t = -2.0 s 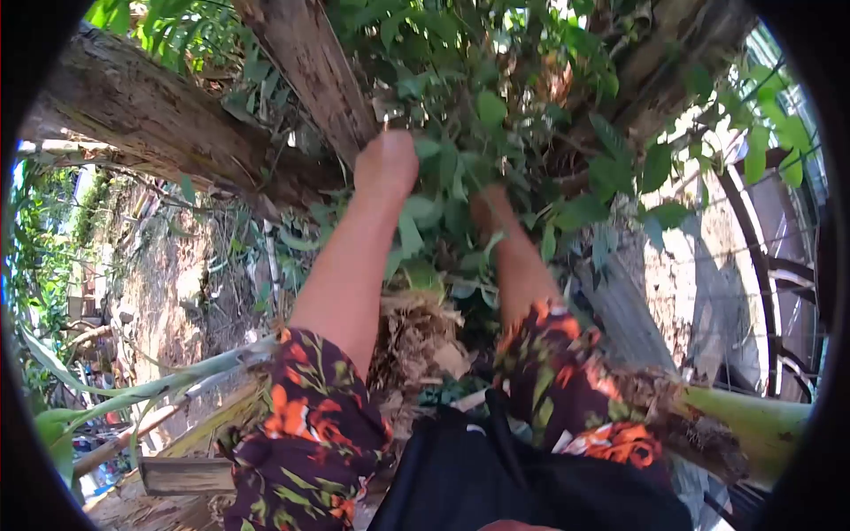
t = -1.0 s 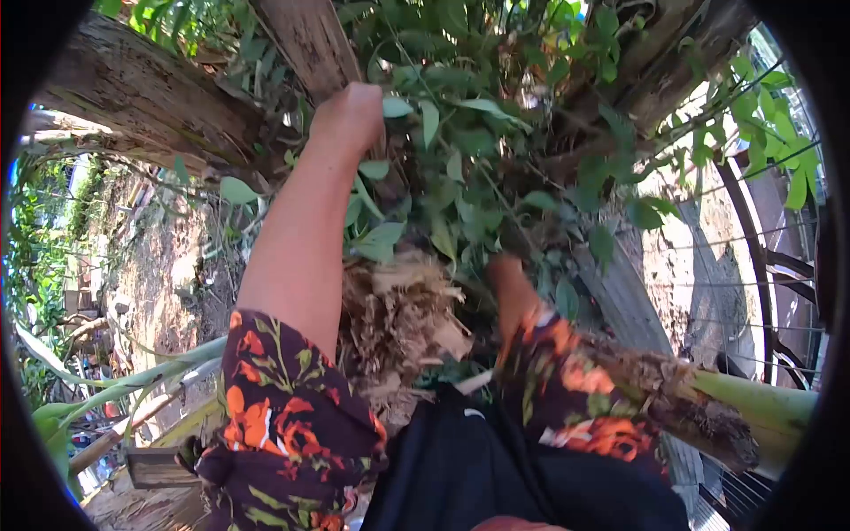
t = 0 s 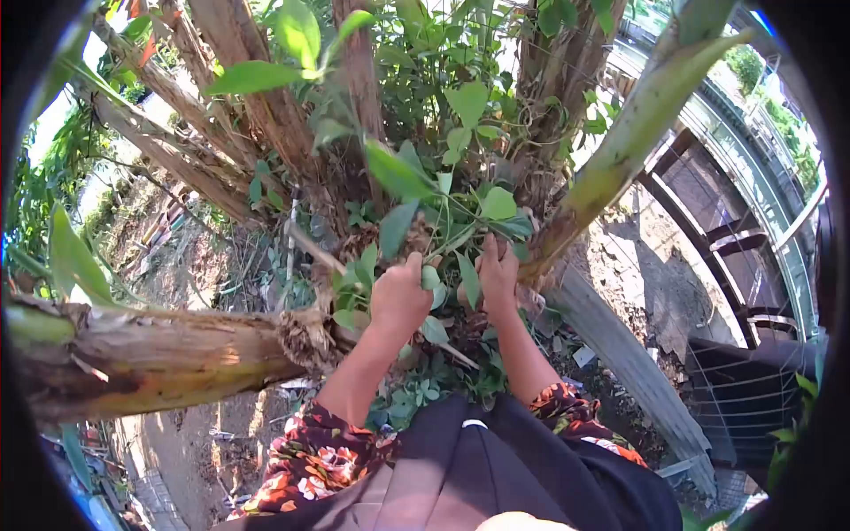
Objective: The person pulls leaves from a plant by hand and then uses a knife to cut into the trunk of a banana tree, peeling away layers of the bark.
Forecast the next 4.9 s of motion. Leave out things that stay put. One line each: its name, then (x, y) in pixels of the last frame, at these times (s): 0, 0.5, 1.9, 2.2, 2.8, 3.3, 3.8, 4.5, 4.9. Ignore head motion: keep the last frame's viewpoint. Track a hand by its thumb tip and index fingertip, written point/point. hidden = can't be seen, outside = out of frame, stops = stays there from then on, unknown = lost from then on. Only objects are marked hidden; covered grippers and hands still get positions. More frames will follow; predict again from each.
knife with wooden handle: (494, 252) (489, 397) (490, 411) (456, 393) (461, 337) (474, 288) (473, 269) hidden hidden
long leafy vine: (438, 232) (450, 342) (426, 408) (426, 408) (426, 408) hidden hidden hidden hidden
left hand: (426, 278)/(419, 265) (429, 416)/(431, 408) (383, 404)/(383, 405) (375, 401)/(380, 403) (407, 384)/(411, 385) (441, 296)/(447, 295) (447, 254)/(452, 252) (464, 241)/(450, 227) (468, 224)/(433, 207)
right hand: (490, 237)/(483, 251) (484, 385)/(490, 386) (481, 423)/(494, 424) (447, 400)/(461, 404) (465, 334)/(458, 341) (480, 280)/(470, 284) (490, 268)/(481, 267) (462, 234)/(471, 236) (448, 252)/(456, 247)

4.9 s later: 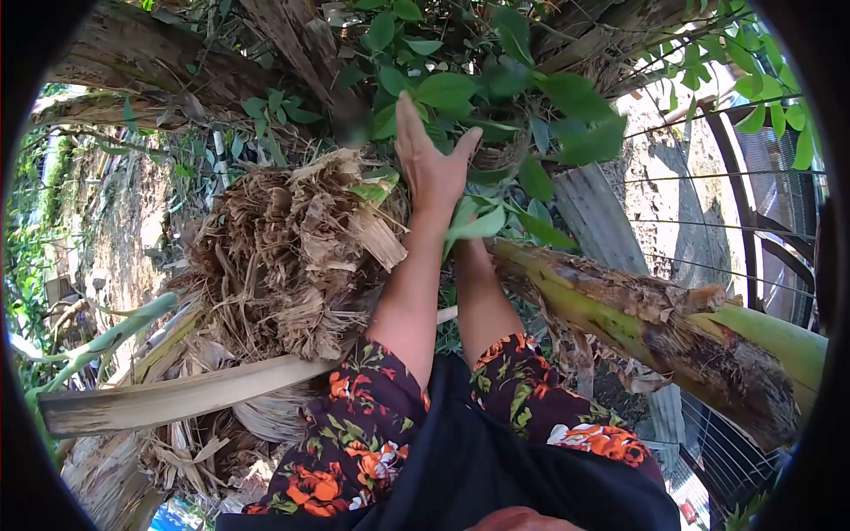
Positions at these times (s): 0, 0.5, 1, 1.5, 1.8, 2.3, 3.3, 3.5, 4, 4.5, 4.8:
knife with wooden handle: hidden (469, 209) (478, 185) hidden hidden hidden hidden hidden (432, 275) (437, 277) (437, 262)
broad-leaved green sprig: hidden hidden hidden (419, 95) (419, 95) (422, 125) (425, 170) (400, 171) (383, 177) (392, 180) (440, 167)
left hand: (478, 141)/(402, 99) (439, 160)/(428, 151) (438, 163)/(434, 153) (483, 170)/(471, 134) (516, 143)/(467, 70) (346, 111)/(389, 107) (434, 169)/(444, 174) (429, 178)/(435, 169) (401, 184)/(405, 175) (413, 189)/(416, 181) (431, 185)/(428, 168)
right hand: (433, 173)/(449, 162) (477, 189)/(474, 191) (502, 171)/(502, 171) (504, 153)/(516, 149) (461, 142)/(469, 132) (465, 176)/(482, 163) (499, 202)/(493, 211) (480, 184)/(469, 190) (438, 259)/(432, 265) (437, 250)/(435, 253) (429, 261)/(431, 262)

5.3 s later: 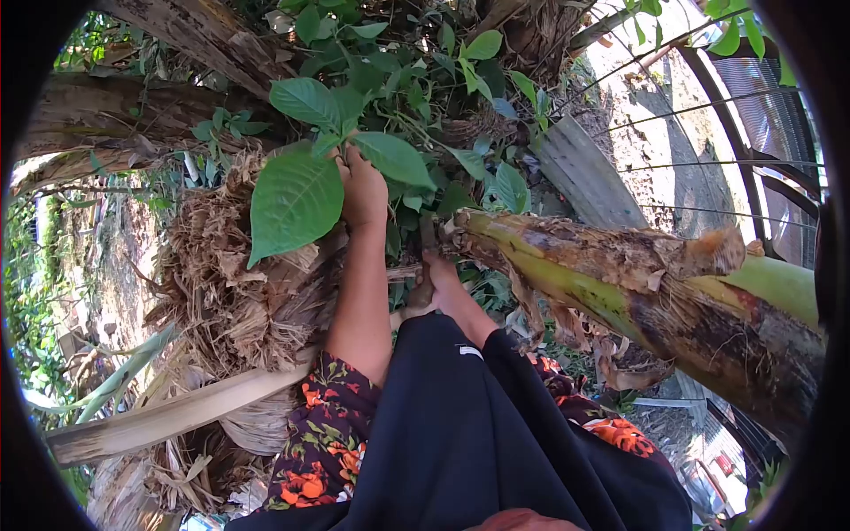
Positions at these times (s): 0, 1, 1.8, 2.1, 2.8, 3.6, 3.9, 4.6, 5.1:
knife with wooden handle: (428, 252) (406, 235) (453, 356) (473, 409) outside outside outside outside (367, 518)
broad-leaved green sprig: (335, 142) (392, 103) (473, 273) outside hidden hidden hidden hidden hidden
left hand: (354, 145)/(357, 138) (398, 155)/(396, 117) (437, 351)/(432, 328) outside outside outside outside outside outside
right hand: (425, 248)/(426, 256) (394, 243)/(399, 237) (445, 315)/(452, 314) (461, 420)/(468, 418) outside outside outside outside (366, 527)/(374, 512)

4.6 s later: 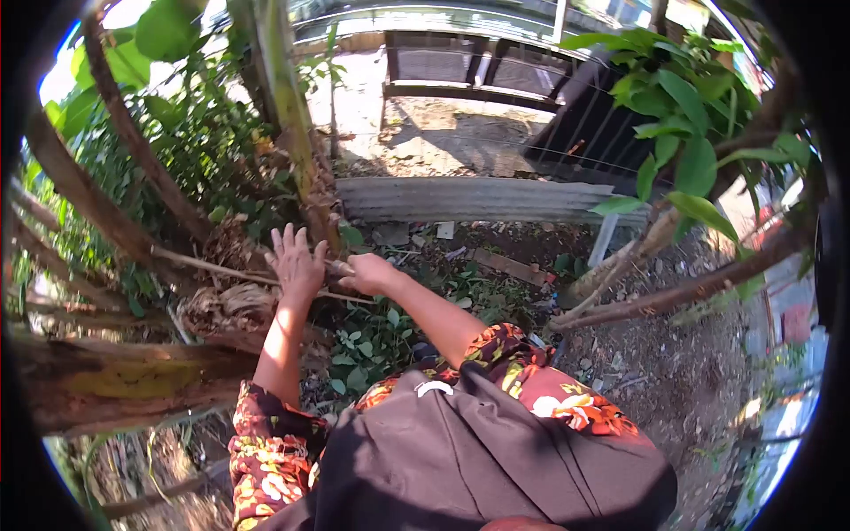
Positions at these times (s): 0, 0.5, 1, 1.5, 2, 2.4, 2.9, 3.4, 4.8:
knife with wooden handle: (339, 269) (322, 354) (313, 372) (305, 389) (329, 379) (339, 390) (351, 482) (362, 452) (214, 374)
dry banana trunk section: (236, 315) (236, 315) (236, 315) (236, 315) (236, 315) (236, 315) (236, 315) (236, 315) (255, 300)
left hand: (323, 245)/(301, 230) (289, 289)/(270, 280) (246, 360)/(247, 361) (267, 390)/(267, 398) (280, 415)/(281, 423) (280, 436)/(279, 442) (283, 496)/(283, 498) (306, 468)/(305, 469) (282, 447)/(284, 447)
right hand: (341, 285)/(353, 274) (327, 365)/(328, 351) (288, 422)/(278, 415) (315, 394)/(315, 379) (338, 383)/(339, 369) (342, 398)/(346, 386) (352, 488)/(354, 480) (364, 461)/(369, 455) (219, 386)/(224, 371)

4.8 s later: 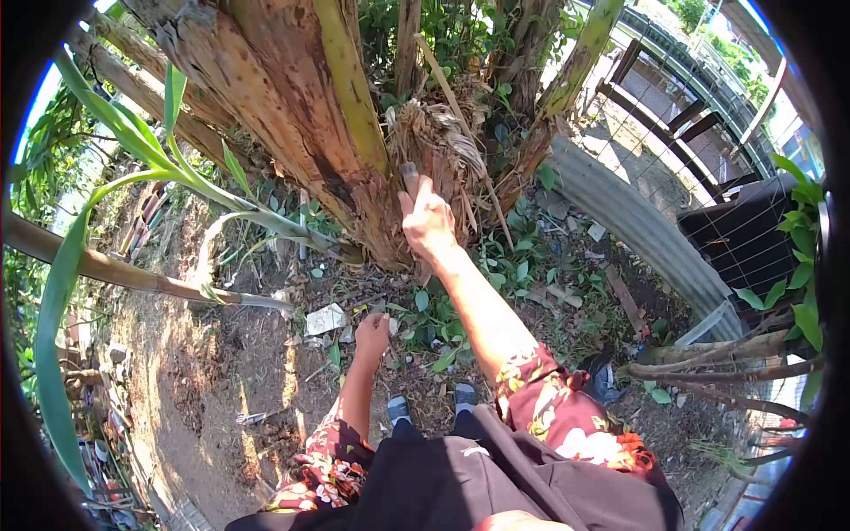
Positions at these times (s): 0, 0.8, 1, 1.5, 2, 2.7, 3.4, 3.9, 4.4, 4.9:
knife with wooden handle: (413, 186) (604, 266) (603, 292) (563, 281) (490, 309) (473, 292) (462, 239) (446, 236) (433, 229) (429, 226)
dry banana trunk section: (441, 166) (529, 240) (519, 268) stops
left hand: (387, 316)/(383, 318) (416, 320)/(410, 323) (440, 314)/(434, 318) (455, 281)/(449, 283) (413, 297)/(409, 303) (396, 317)/(395, 325) (418, 291)/(417, 294) (408, 298)/(409, 299) (413, 291)/(412, 291) (426, 285)/(416, 275)
right hand: (410, 201)/(426, 190) (592, 262)/(599, 272) (592, 290)/(596, 300) (556, 284)/(559, 294) (488, 312)/(491, 319) (471, 297)/(472, 303) (464, 248)/(467, 239) (452, 244)/(448, 234) (438, 237)/(440, 236) (439, 235)/(437, 224)

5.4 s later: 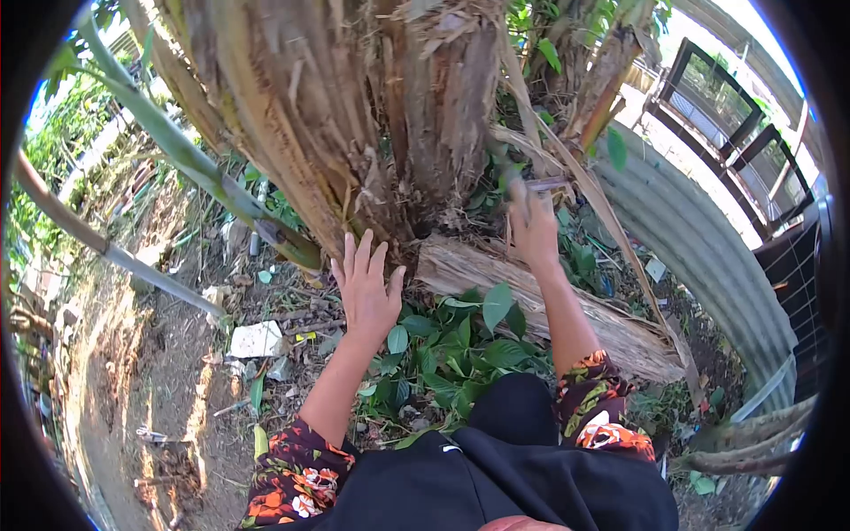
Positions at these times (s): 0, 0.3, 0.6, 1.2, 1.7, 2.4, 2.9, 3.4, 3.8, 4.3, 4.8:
knife with wooden handle: (513, 183) (541, 140) (506, 236) (468, 286) (473, 262) (453, 263) (465, 257) (463, 255) (521, 255) (525, 275) (503, 245)
long bamboo slat: (523, 106) (523, 106) (523, 106) (523, 106) (523, 106) (523, 106) (536, 130) (527, 120) (670, 193) (691, 280) (691, 280)
dry bark strip: (598, 206) (598, 206) (598, 206) (598, 206) (546, 208) (522, 238) (537, 231) stops
left hand: (400, 272)/(384, 248) (447, 272)/(434, 249) (432, 283)/(417, 264) (463, 269)/(473, 277) (478, 256)/(484, 268) (464, 262)/(468, 273) (477, 254)/(479, 263) (477, 259)/(479, 270) (529, 256)/(530, 270) (533, 271)/(535, 285) (508, 251)/(502, 262)
right hand: (516, 206)/(529, 188) (528, 160)/(539, 155) (497, 256)/(502, 250) (558, 205)/(565, 199) (544, 218)/(544, 233) (522, 266)/(519, 278) (548, 220)/(562, 220) (541, 218)/(553, 220) (600, 242)/(605, 247) (574, 253)/(576, 255) (519, 263)/(502, 270)

